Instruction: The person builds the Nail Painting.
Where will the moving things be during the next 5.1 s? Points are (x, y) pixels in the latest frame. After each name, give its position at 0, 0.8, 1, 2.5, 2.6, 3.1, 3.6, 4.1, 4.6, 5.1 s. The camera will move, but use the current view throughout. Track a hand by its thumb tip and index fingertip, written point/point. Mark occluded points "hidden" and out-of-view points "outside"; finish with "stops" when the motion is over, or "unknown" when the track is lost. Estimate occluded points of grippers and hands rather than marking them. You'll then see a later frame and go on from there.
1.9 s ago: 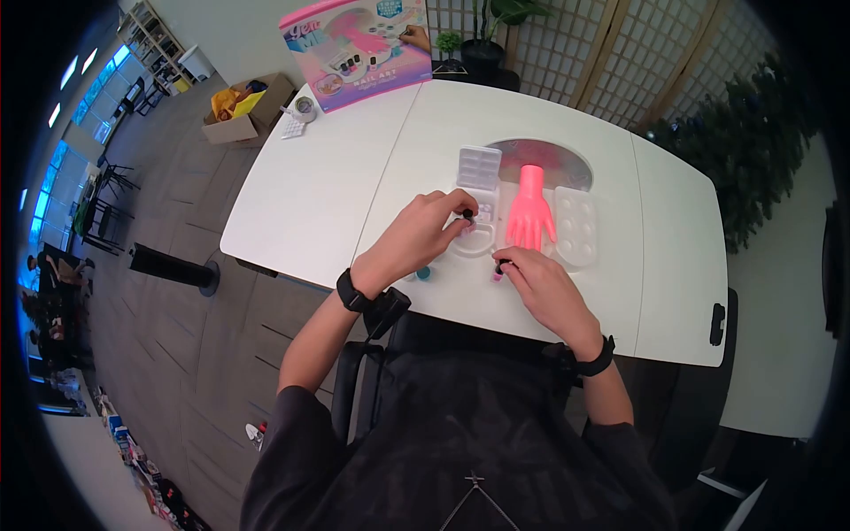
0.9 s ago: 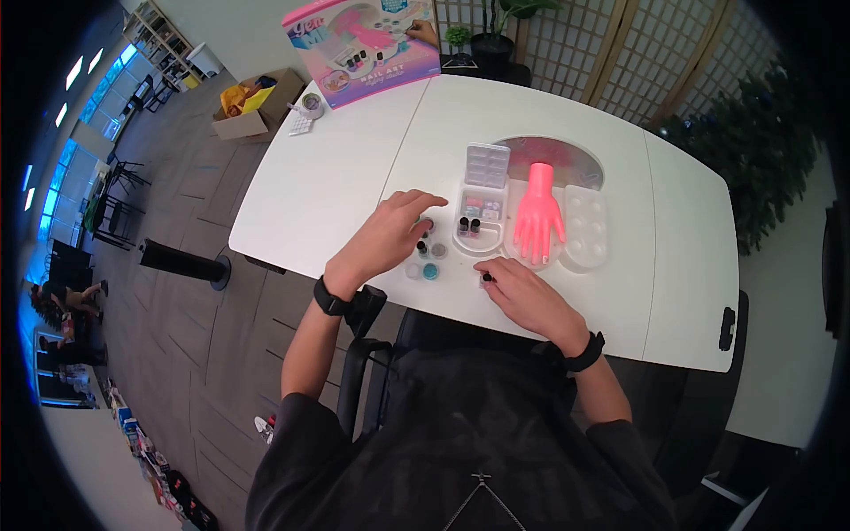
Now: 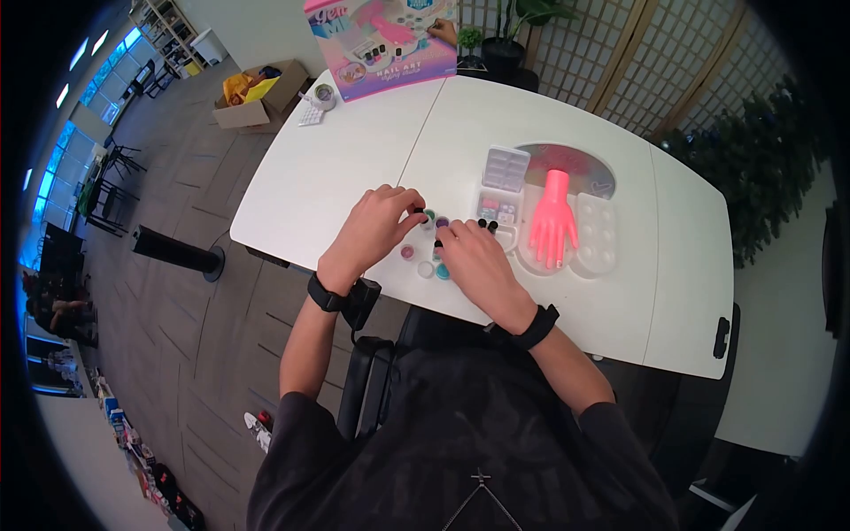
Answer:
light blue nail polish bottle: (438, 247) (597, 287) (600, 291) (591, 290) stops
nail polish bottle with black cap: (418, 214) (520, 224) (515, 226) (503, 230) stops
purple glitter jar: (442, 222) hidden hidden (440, 227) (442, 224) (562, 256) (593, 210) (586, 208) (580, 203) (576, 202)
green glitter jar: (428, 218) (428, 218) (428, 218) (428, 218) (428, 218) (428, 218) (428, 218) (428, 218) (428, 217) (545, 224)
left hand: (420, 214)/(418, 206) (518, 225)/(515, 216) (511, 228)/(509, 219) (436, 232)/(439, 212) (439, 232)/(442, 211) (554, 267)/(569, 235) (469, 245)/(469, 217) (427, 235)/(430, 219) (425, 224)/(425, 202) (538, 234)/(544, 204)
right hand: (444, 245)/(447, 236) (607, 283)/(609, 275) (605, 290)/(610, 283) (523, 298)/(525, 285) (529, 291)/(532, 278) (564, 263)/(573, 243) (598, 211)/(595, 203) (594, 210)/(590, 201) (585, 206)/(581, 192) (566, 235)/(570, 213)

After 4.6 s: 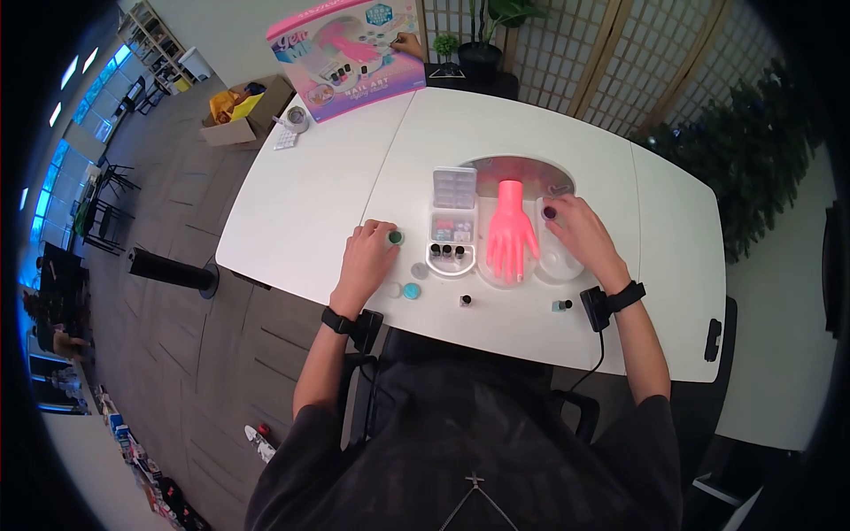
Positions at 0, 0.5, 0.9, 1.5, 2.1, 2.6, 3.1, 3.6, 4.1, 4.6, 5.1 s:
green glitter jar: (394, 238) (496, 245) (532, 256) (570, 214) stops
pink glitter jar: (378, 273) (378, 273) (378, 273) (378, 273) (378, 273) (376, 266) (526, 296) (553, 238) (547, 233) stops
teal glitter jar: (412, 291) (412, 291) (412, 291) (412, 291) (412, 291) (412, 291) (412, 291) (412, 291) (412, 291) (411, 290) (436, 293)
left hand: (392, 244)/(390, 223) (490, 255)/(493, 225) (521, 270)/(529, 238) (389, 241)/(387, 236) (361, 282)/(357, 262) (380, 274)/(374, 253) (507, 308)/(523, 273) (442, 303)/(440, 268) (402, 303)/(397, 275) (412, 302)/(408, 274) (436, 300)/(417, 265)
right hand: (552, 217)/(548, 203) (516, 256)/(523, 232) (530, 265)/(537, 242) (576, 221)/(572, 207) (569, 221)/(566, 209) (570, 228)/(571, 212) (515, 303)/(526, 286) (550, 240)/(551, 230) (546, 233)/(548, 225) (546, 235)/(545, 228) (531, 281)/(533, 262)

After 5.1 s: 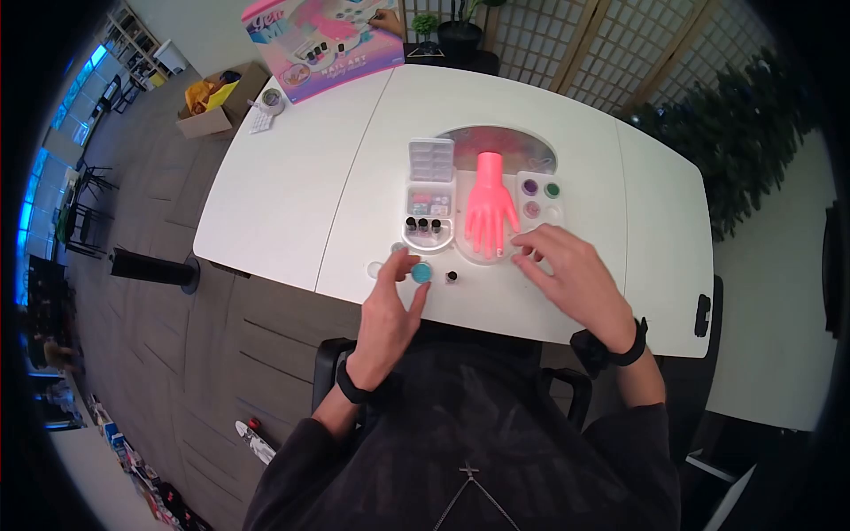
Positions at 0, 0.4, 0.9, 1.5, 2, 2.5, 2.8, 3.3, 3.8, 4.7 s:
teal glitter jar: (421, 272) (511, 271) (562, 212) (556, 210) stops
silver glitter jar: (398, 248) (398, 248) (398, 248) (398, 248) (398, 251) (445, 271) (501, 272) (540, 233) stops
white glitter jar: (375, 269) (375, 269) (375, 269) (375, 269) (375, 269) (375, 269) (375, 269) (375, 269) (375, 268) (451, 269)
left hand: (422, 279)/(401, 242) (506, 285)/(509, 232) (408, 281)/(393, 240) (380, 283)/(366, 253) (399, 266)/(388, 237) (444, 284)/(440, 256) (497, 283)/(503, 255) (421, 278)/(421, 252) (379, 277)/(367, 250) (454, 277)/(454, 249)
right hand: (522, 255)/(523, 235) (509, 283)/(518, 258) (563, 218)/(563, 205) (558, 217)/(557, 206) (560, 212)/(562, 190) (501, 286)/(506, 265) (503, 280)/(510, 259) (541, 237)/(543, 220) (539, 234)/(539, 220) (546, 240)/(548, 220)

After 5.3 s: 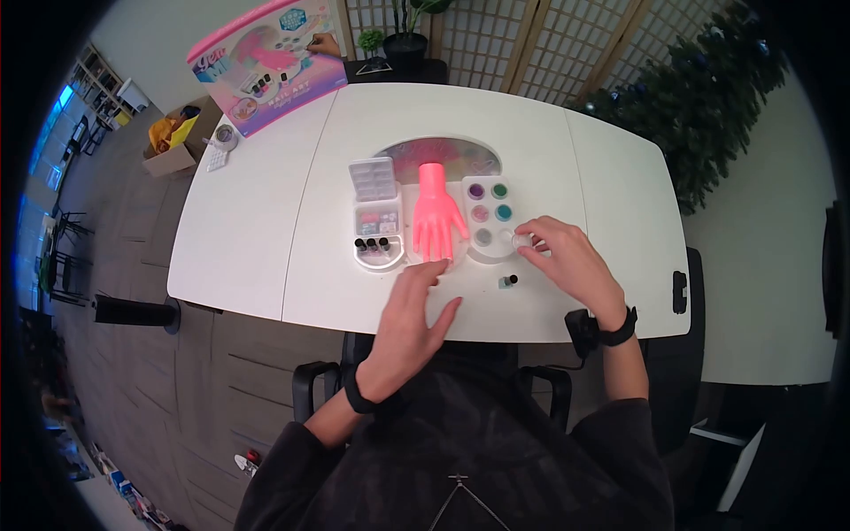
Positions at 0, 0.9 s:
left hand: (453, 296)/(448, 260) (364, 276)/(366, 265)
right hand: (525, 246)/(523, 232) (513, 242)/(506, 224)

